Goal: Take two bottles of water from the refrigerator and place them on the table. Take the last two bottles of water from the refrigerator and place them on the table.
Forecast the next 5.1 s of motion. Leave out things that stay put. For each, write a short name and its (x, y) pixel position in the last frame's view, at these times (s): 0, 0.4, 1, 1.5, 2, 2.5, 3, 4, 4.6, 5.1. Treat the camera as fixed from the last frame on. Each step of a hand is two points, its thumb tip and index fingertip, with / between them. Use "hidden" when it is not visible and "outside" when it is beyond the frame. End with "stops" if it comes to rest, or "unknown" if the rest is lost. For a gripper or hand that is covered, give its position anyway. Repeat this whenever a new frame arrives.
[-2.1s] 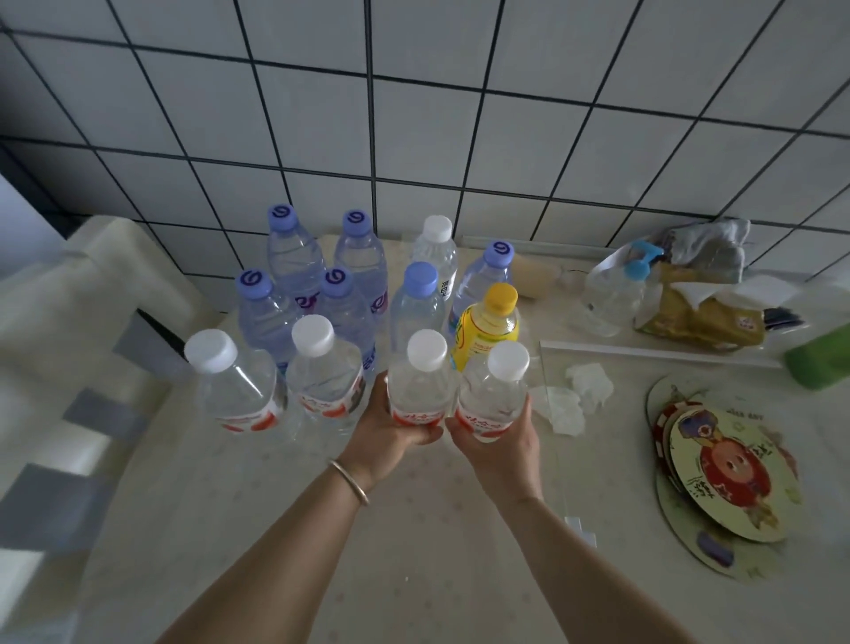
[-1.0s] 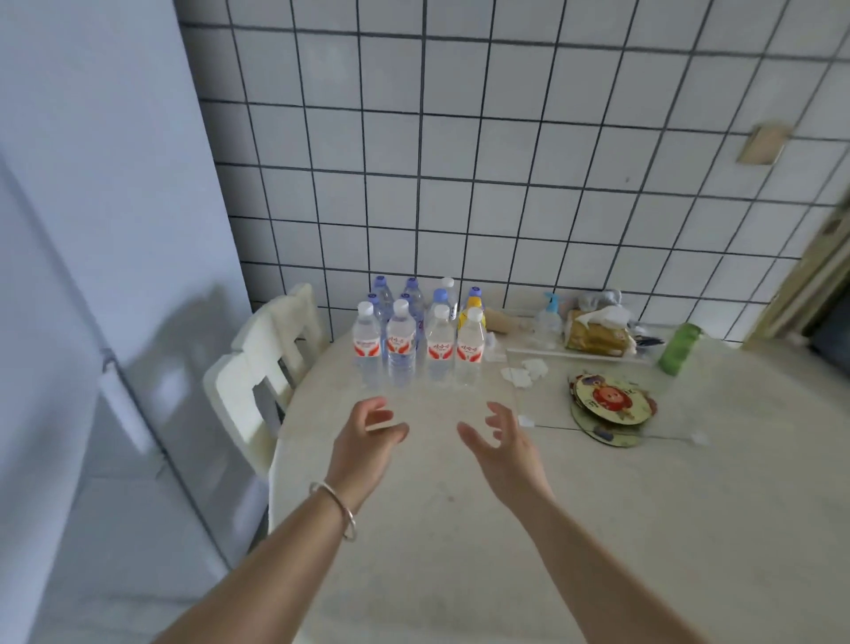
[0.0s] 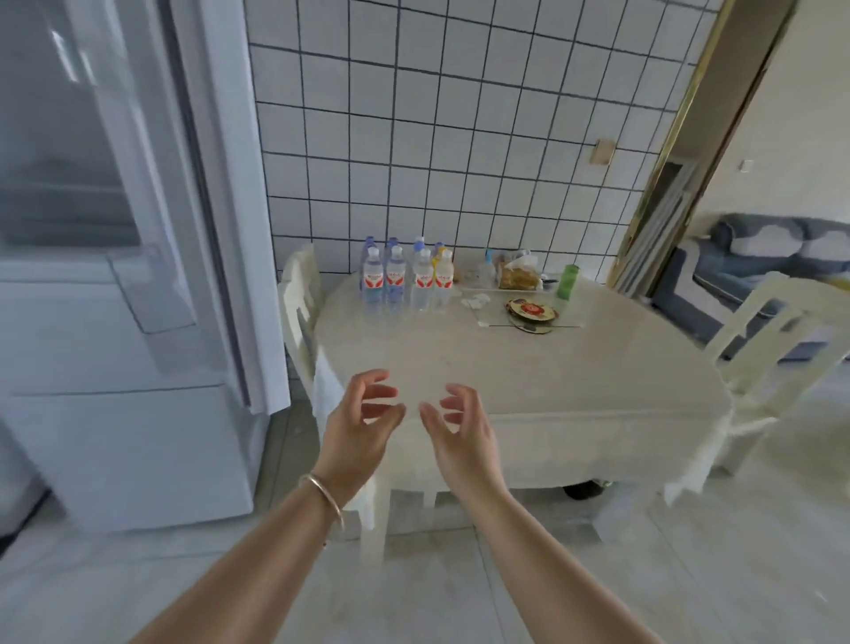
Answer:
clear water bottle with red and white label: hidden (131, 123) (131, 123) (131, 123) (131, 123) (131, 123) (131, 122) outside outside (86, 416)
clear water bottle with red and white label: hidden hidden (148, 122) (148, 122) (148, 122) (148, 122) (159, 127) (10, 129) outside (59, 541)
left hand: (402, 405)/(394, 373) (111, 431)/(85, 401) outside outside (49, 140)/(44, 127) (110, 128)/(103, 120) (143, 123)/(147, 132) outside/(14, 118) outside (73, 413)/(163, 418)
right hand: (421, 400)/(442, 383) (113, 447)/(158, 409) outside outside/(10, 174) (77, 149)/(88, 144) (140, 127)/(170, 124) (146, 125)/(166, 128) (13, 125)/(26, 133) outside (60, 480)/(172, 515)

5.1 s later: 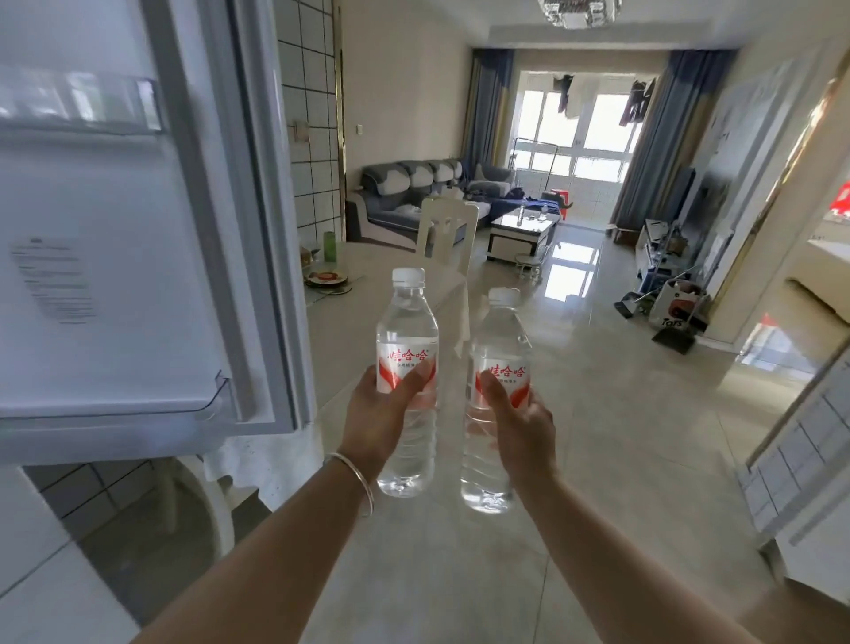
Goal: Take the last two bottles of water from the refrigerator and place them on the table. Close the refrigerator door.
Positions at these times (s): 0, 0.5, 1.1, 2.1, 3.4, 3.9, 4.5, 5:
clear water bottle with red and white label: (406, 381) (395, 309) (321, 286) (209, 322) (195, 321) stops
clear water bottle with red and white label: (498, 398) (447, 301) (350, 274) (235, 309) (223, 314) stops
white refrigerator door: (139, 219) (139, 219) (139, 219) (139, 219) (139, 219) (139, 219) (192, 197) (24, 242)
left hand: (433, 362)/(422, 365) (407, 290)/(405, 297) (330, 266)/(326, 280) (230, 313)/(203, 320) (229, 312)/(184, 310) (293, 271)/(282, 264) (302, 274)/(284, 275) (199, 354)/(125, 405)
right hand: (482, 373)/(484, 386) (438, 278)/(440, 298) (342, 259)/(343, 273) (229, 310)/(229, 301) (256, 292)/(253, 284) (295, 261)/(282, 253) (287, 246)/(291, 252) (187, 338)/(180, 350)

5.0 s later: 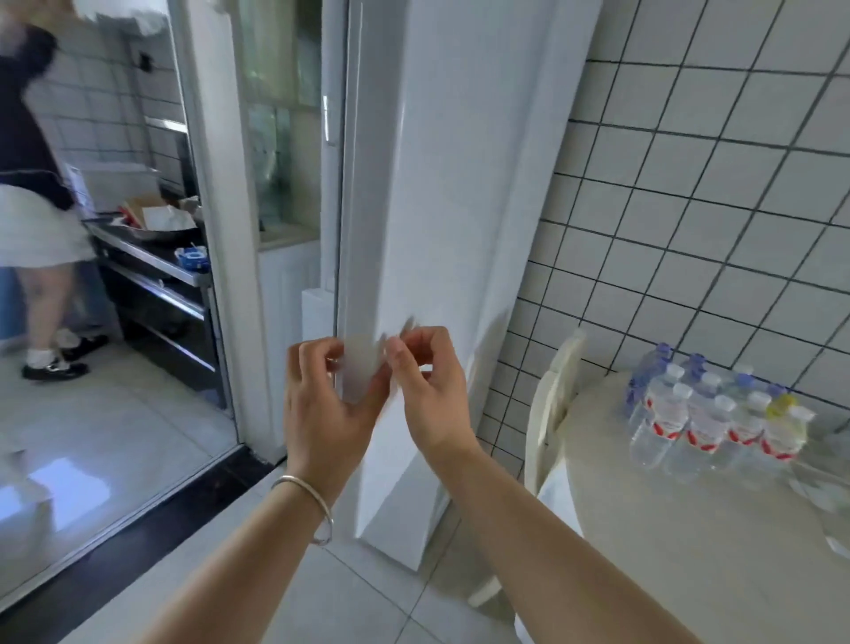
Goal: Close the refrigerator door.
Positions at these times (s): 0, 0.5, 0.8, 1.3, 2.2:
white refrigerator door: (432, 239) (372, 187) (375, 167) (401, 159) (418, 149)
left hand: (396, 362)/(346, 348) (215, 248)/(212, 261) (219, 220)/(226, 230) (273, 200)/(277, 210) (310, 195)/(313, 207)
right hand: (387, 340)/(395, 349) (288, 257)/(306, 240) (293, 229)/(301, 207) (325, 242)/(329, 207) (339, 229)/(345, 199)

